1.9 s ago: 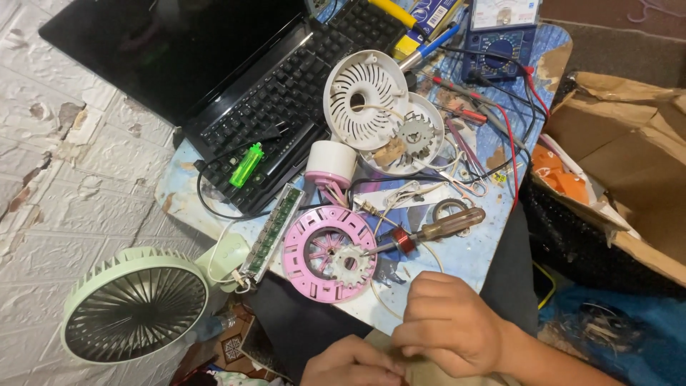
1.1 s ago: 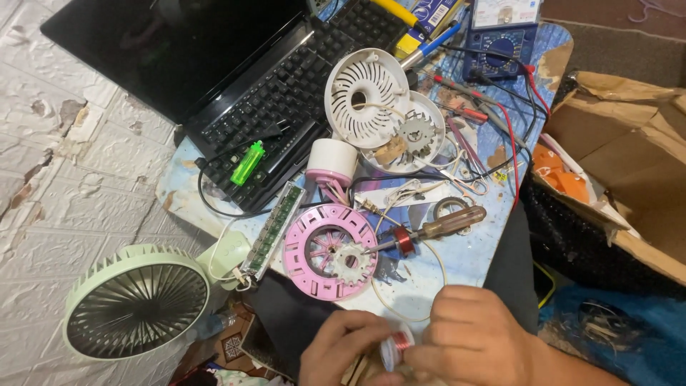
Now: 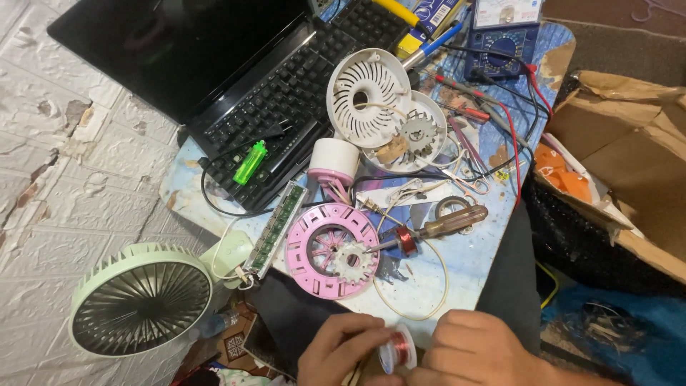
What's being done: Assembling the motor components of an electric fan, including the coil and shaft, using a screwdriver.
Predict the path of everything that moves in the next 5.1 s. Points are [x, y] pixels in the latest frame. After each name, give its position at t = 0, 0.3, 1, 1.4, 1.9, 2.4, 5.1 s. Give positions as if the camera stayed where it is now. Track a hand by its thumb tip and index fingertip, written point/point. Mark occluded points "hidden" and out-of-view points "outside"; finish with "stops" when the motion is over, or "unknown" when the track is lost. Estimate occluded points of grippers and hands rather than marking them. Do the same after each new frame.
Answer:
white spool of copper wire: [399, 350] [394, 349] [384, 347] [386, 345] [389, 343] hidden hidden
left hand: [397, 361]/[392, 332] [381, 364]/outside [388, 367]/[374, 329] [382, 363]/[387, 384] [394, 368]/[379, 324] [359, 348]/outside unknown
right hand: [422, 378]/[401, 366] [413, 363]/[402, 357] [412, 383]/[414, 383] [417, 368]/[395, 354] [414, 379]/[412, 374] [392, 380]/[401, 372] [424, 264]/[424, 244]

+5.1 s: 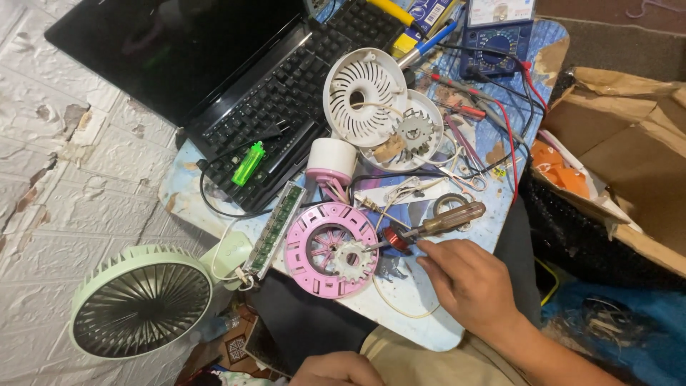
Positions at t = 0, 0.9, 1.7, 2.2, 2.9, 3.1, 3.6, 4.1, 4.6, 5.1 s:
white spool of copper wire: hidden [377, 338] [386, 273] [390, 273] stops
screwdriver with translucent brown handle: [432, 226] [432, 226] [422, 228] [421, 230] [407, 230] [405, 232] [408, 232] [409, 233] [411, 235] [434, 230]
right hand: [422, 264]/[421, 245] [427, 258]/[429, 254] [432, 223]/[431, 210] [430, 233]/[426, 218] [410, 234]/[404, 226] [410, 229]/[402, 229] [420, 225]/[407, 225] [413, 229]/[404, 227] [415, 240]/[406, 229] [483, 233]/[475, 189]

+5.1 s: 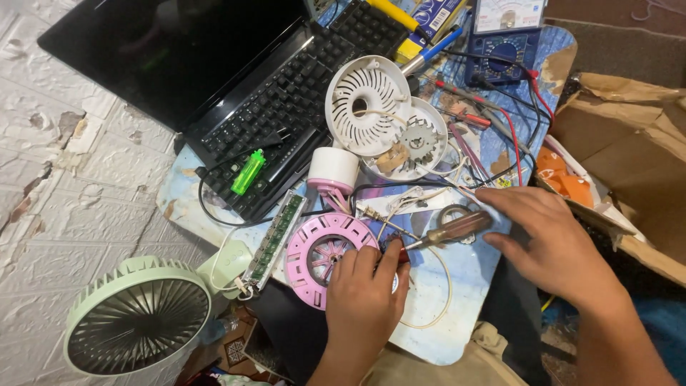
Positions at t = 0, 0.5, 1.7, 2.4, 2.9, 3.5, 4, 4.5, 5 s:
white spool of copper wire: [394, 283] [394, 277] [397, 272] [386, 272] [351, 266] [315, 259] [308, 260] stops
screwdriver with translucent brown handle: [435, 237] [433, 236] [431, 235] [433, 235] [433, 236] [433, 236] [448, 231] [444, 232] [437, 225]
left hand: [404, 264]/[396, 242] [413, 265]/[396, 245] [414, 260]/[397, 232] [411, 261]/[392, 230] [317, 250]/[319, 227] [335, 249]/[313, 224] [447, 254]/[436, 218] [431, 245]/[436, 222] [430, 241]/[430, 220]
right hand: [484, 241]/[477, 196] [480, 231]/[473, 208] [552, 198]/[542, 192] [537, 191]/[533, 173] [515, 208]/[511, 191] [494, 232]/[487, 203] [474, 243]/[469, 195] [479, 232]/[474, 210] [526, 273]/[508, 275]

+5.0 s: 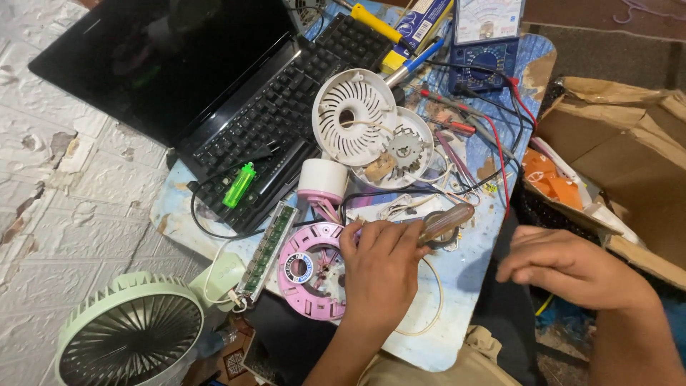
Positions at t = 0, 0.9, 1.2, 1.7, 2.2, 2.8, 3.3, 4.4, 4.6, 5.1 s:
screwdriver with translucent brown handle: [429, 229] [433, 252] [431, 252] [434, 249] [440, 248] [448, 244] [450, 243] [454, 267] [434, 237] [448, 258]
left hand: [421, 245]/[421, 224] [418, 261]/[427, 216] [424, 269]/[418, 221] [404, 279]/[377, 238] [412, 280]/[392, 236] [389, 271]/[374, 225] [387, 262]/[390, 265] [380, 267]/[388, 270] [365, 258]/[372, 256] [375, 263]/[384, 260]
right hand: [515, 274]/[499, 277] [486, 297]/[480, 206] [449, 266]/[440, 240] [454, 257]/[446, 236] [460, 257]/[457, 238] [469, 252]/[468, 233] [474, 254]/[474, 226] [490, 230]/[481, 221] [479, 277]/[465, 273] [509, 204]/[501, 199]

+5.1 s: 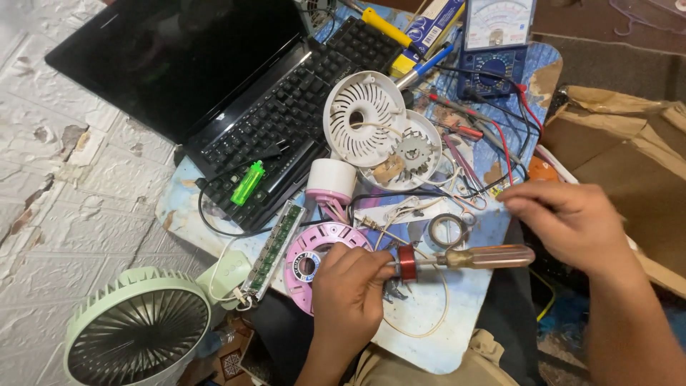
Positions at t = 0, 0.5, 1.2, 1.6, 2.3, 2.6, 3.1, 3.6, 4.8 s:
screwdriver with translucent brown handle: [456, 259] [437, 235] [447, 244] [455, 262] [471, 292] [449, 254] [432, 235] [448, 250] [444, 247]
red copper motor coil: [406, 263] [397, 247] [404, 254] [411, 266] [422, 283] [399, 262] [387, 251] [406, 258] [412, 256]
left hand: [384, 263]/[392, 261] [377, 254]/[381, 250] [382, 260]/[388, 257] [380, 268]/[392, 268] [391, 276]/[401, 277] [375, 261]/[384, 261] [366, 256]/[371, 255] [380, 261]/[385, 260] [384, 261]/[388, 259]
right hand: [515, 208]/[507, 203] [564, 298]/[534, 290] [509, 237]/[504, 226] [481, 252]/[469, 254] [483, 247]/[476, 252] [490, 290]/[461, 269] [551, 244]/[537, 212] [458, 259]/[440, 232] [513, 266]/[501, 228]

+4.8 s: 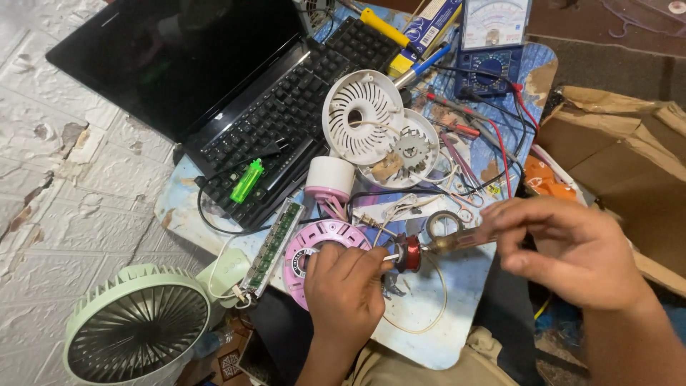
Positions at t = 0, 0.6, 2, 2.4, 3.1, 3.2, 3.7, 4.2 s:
screwdriver with translucent brown handle: [442, 243] [442, 253] [439, 238] [418, 226] [401, 216] [398, 216] [400, 217] [411, 230]
red copper motor coil: [411, 253] [417, 257] [413, 248] [394, 239] [376, 233] [372, 233] [375, 235] [385, 244]
left hand: [382, 258]/[386, 256] [378, 261]/[389, 261] [378, 257]/[384, 255] [362, 254]/[369, 253] [350, 252]/[352, 248] [347, 253]/[349, 247] [348, 254]/[350, 247] [351, 257]/[356, 254]
right hand: [509, 261]/[498, 224] [488, 188]/[487, 181] [467, 284]/[467, 256] [517, 333]/[500, 260] [586, 271]/[579, 251] [600, 269]/[595, 252] [577, 201]/[576, 199] [437, 265]/[434, 252]

